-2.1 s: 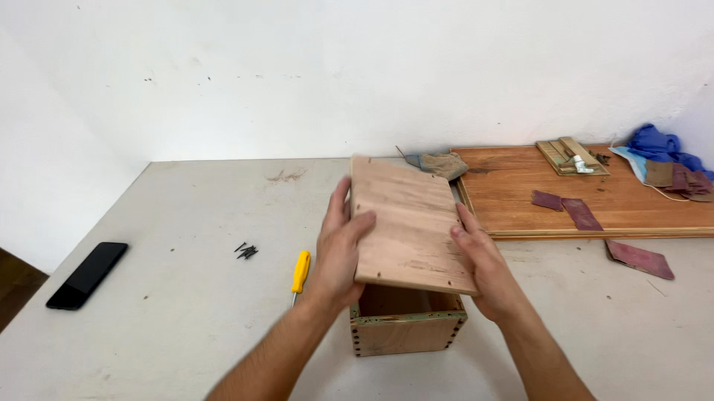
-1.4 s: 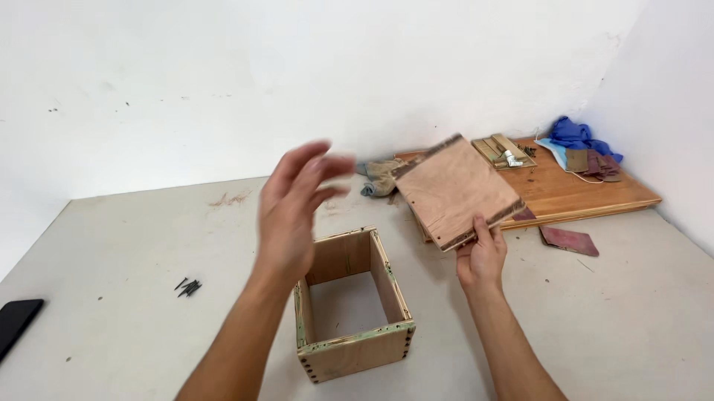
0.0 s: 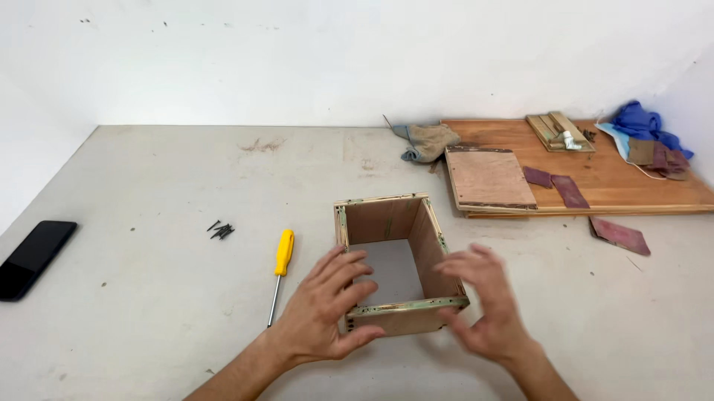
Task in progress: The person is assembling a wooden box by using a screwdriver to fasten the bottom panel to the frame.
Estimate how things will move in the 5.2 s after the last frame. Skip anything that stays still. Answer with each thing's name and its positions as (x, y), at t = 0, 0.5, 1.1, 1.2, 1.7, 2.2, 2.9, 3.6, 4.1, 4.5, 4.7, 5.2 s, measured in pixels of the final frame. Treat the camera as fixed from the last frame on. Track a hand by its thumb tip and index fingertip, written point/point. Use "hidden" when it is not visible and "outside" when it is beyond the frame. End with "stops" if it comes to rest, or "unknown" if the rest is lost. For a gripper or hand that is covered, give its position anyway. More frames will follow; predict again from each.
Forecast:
wooden box frame: (396, 265) (417, 319) (418, 314) (419, 312) (414, 305) stops
yellow-handled screwdriver: (280, 273) (280, 273) (280, 273) (281, 262) (290, 181) (319, 161) (333, 156) (354, 174) (343, 178) (352, 182) (339, 176) (337, 167)
left hand: (386, 333)/(374, 292) (390, 278)/(377, 290) (346, 217)/(359, 239) (317, 232)/(297, 213) (278, 161)/(257, 130) (346, 188)/(312, 142) (332, 174)/(336, 130) (387, 207)/(368, 162) (387, 201)/(332, 172) (393, 212)/(361, 161) (359, 207)/(382, 152) (333, 196)/(364, 142)
right hand: (441, 310)/(443, 272) (427, 276)/(434, 252) (417, 249)/(415, 235) (418, 246)/(414, 237) (386, 249)/(378, 218) (344, 240)/(342, 243) (346, 243)/(338, 248) (352, 245)/(355, 243) (357, 250)/(358, 258) (357, 249)/(356, 240) (356, 246)/(354, 248) (358, 247)/(366, 253)

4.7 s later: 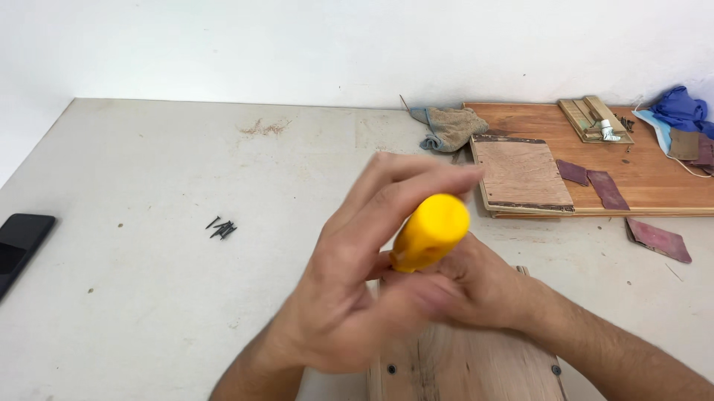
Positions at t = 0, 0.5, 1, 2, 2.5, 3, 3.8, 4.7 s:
yellow-handled screwdriver: (427, 235) (432, 229) (414, 234) (398, 241) (421, 253) (440, 274) (440, 299) (439, 302)
left hand: (447, 275)/(470, 178) (403, 253)/(449, 166) (422, 254)/(431, 187) (425, 257)/(421, 191) (457, 283)/(420, 218) (445, 306)/(440, 236) (466, 346)/(441, 260) (434, 329)/(469, 280)
right hand: (397, 274)/(391, 272) (402, 278)/(407, 281) (402, 279)/(374, 280) (405, 303)/(393, 279) (391, 316)/(394, 301) (400, 311)/(402, 294) (390, 341)/(390, 305) (391, 329)/(388, 308)

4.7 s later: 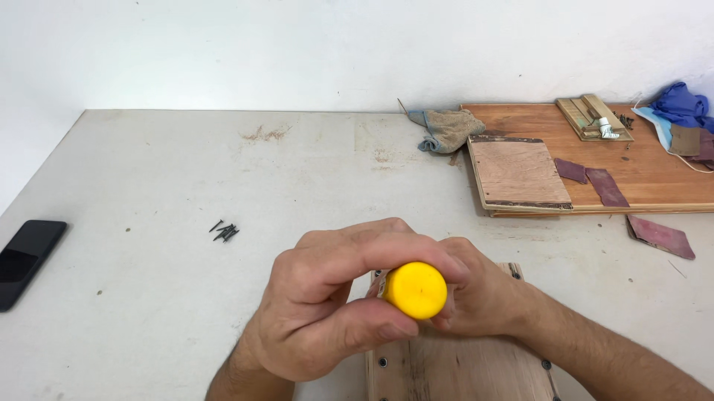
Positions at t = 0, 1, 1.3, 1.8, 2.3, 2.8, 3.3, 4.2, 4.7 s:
yellow-handled screwdriver: (414, 290) (433, 281) (400, 282) (403, 285) (393, 310) (383, 317) (424, 366) (370, 346) (352, 334)
left hand: (408, 314)/(447, 270) (420, 306)/(484, 224) (459, 289)/(402, 240) (456, 297)/(396, 241) (467, 325)/(400, 259) (414, 350)/(457, 346) (427, 348)/(414, 294) (437, 385)/(387, 225) (429, 303)/(369, 304)
right hand: (384, 324)/(380, 304) (388, 319)/(391, 299) (392, 303)/(397, 299) (389, 319)/(389, 304) (401, 331)/(375, 274) (380, 319)/(360, 291) (403, 325)/(410, 325) (388, 325)/(356, 315) (380, 326)/(370, 319)

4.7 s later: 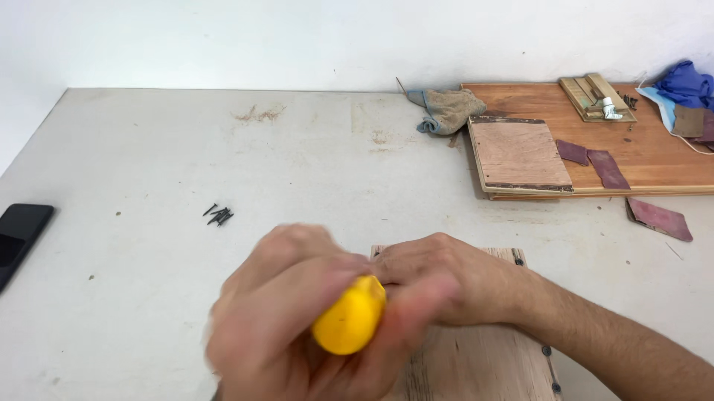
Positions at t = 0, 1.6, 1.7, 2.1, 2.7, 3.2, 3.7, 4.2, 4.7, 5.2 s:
yellow-handled screwdriver: (351, 314) (344, 333) (397, 320) (288, 345) (308, 245) (340, 231) (405, 281) (348, 285) (324, 322) (394, 304)
left hand: (433, 281)/(369, 282) (379, 297)/(360, 304) (379, 349)/(439, 282) (407, 302)/(316, 245) (308, 257)/(280, 206) (382, 241)/(342, 185) (410, 317)/(438, 239) (333, 313)/(411, 250) (318, 349)/(369, 296) (391, 338)/(428, 259)
right hand: (379, 306)/(368, 300) (377, 280)/(364, 289) (387, 260)/(391, 281) (371, 295)/(351, 293) (375, 285)/(364, 281) (382, 258)/(403, 261) (377, 267)/(378, 251) (374, 280)/(395, 280) (396, 274)/(372, 259) (387, 295)/(400, 276)

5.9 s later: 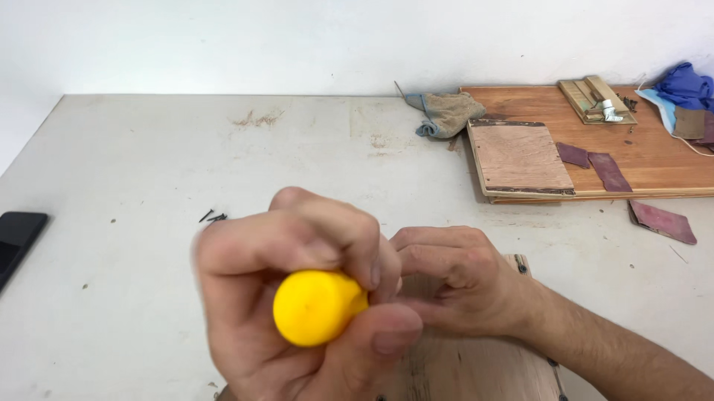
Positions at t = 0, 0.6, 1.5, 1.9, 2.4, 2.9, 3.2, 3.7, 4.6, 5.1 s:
yellow-handled screwdriver: (321, 306) (387, 303) (374, 345) (314, 360) (333, 313) (236, 290) (137, 313) (123, 329) (94, 348) (65, 352)
left hand: (400, 325)/(335, 265) (370, 336)/(376, 264) (326, 341)/(375, 223) (364, 368)/(319, 256) (356, 393)/(322, 277) (247, 310)/(166, 258) (66, 332)/outside (33, 313)/outside outside outside
right hand: (379, 307)/(385, 300) (386, 288)/(388, 263) (381, 299)/(363, 271) (381, 306)/(374, 288) (376, 308)/(395, 300) (386, 281)/(379, 262) (361, 295)/(380, 290) (364, 296)/(372, 286) (368, 299)/(362, 292) (371, 298)/(348, 284)

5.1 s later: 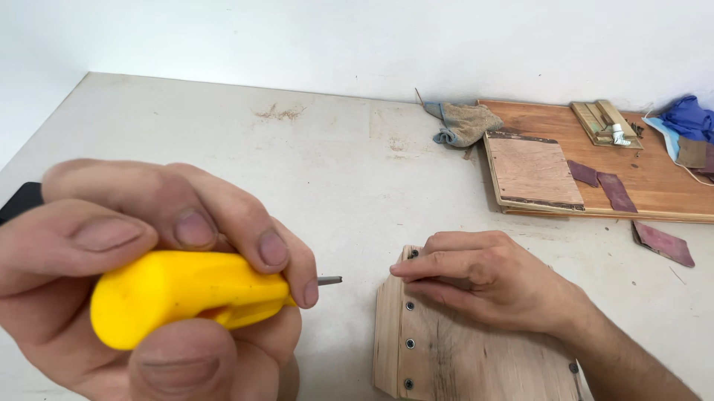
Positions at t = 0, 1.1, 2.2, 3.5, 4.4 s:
wooden box frame: (475, 336) (475, 336) (473, 306) (533, 315) (533, 315)
yellow-handled screwdriver: (212, 293) (235, 287) (438, 391) (549, 338) (548, 389)
left hand: (52, 283)/(55, 221) (226, 265)/(251, 210) (389, 368)/(422, 323) (565, 330)/(584, 277) outside/(564, 352)
right hand: (414, 288)/(391, 272) (416, 258)/(400, 252) (440, 376)/(431, 336) (424, 361)/(420, 356) (441, 374)/(417, 354)

